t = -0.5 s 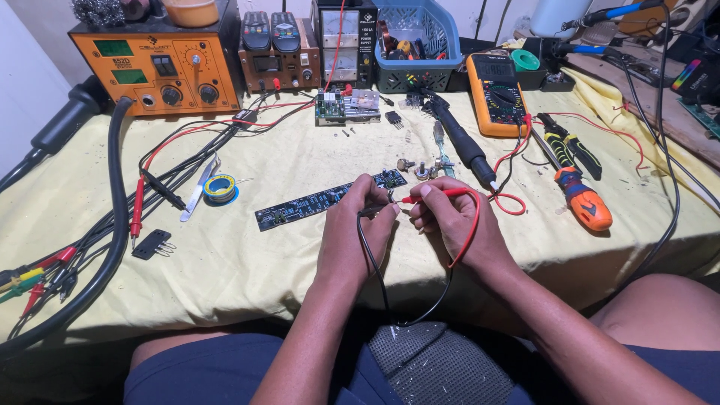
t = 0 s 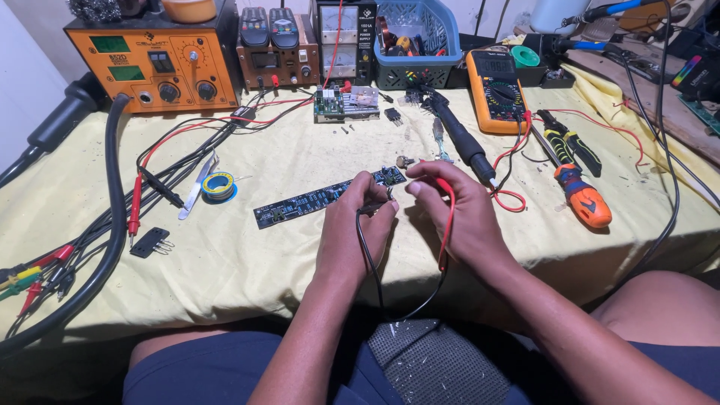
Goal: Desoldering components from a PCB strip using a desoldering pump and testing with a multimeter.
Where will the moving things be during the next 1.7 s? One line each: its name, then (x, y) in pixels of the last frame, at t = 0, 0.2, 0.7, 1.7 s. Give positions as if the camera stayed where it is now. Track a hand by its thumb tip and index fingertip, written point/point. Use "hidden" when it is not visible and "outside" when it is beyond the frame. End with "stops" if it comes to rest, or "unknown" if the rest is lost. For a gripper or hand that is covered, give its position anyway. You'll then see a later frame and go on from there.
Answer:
red multimeter probe: (440, 182) (422, 175) (426, 171) (434, 190)
right hand: (414, 182)/(408, 168) (392, 187)/(391, 166) (401, 176)/(399, 158) (421, 181)/(409, 189)

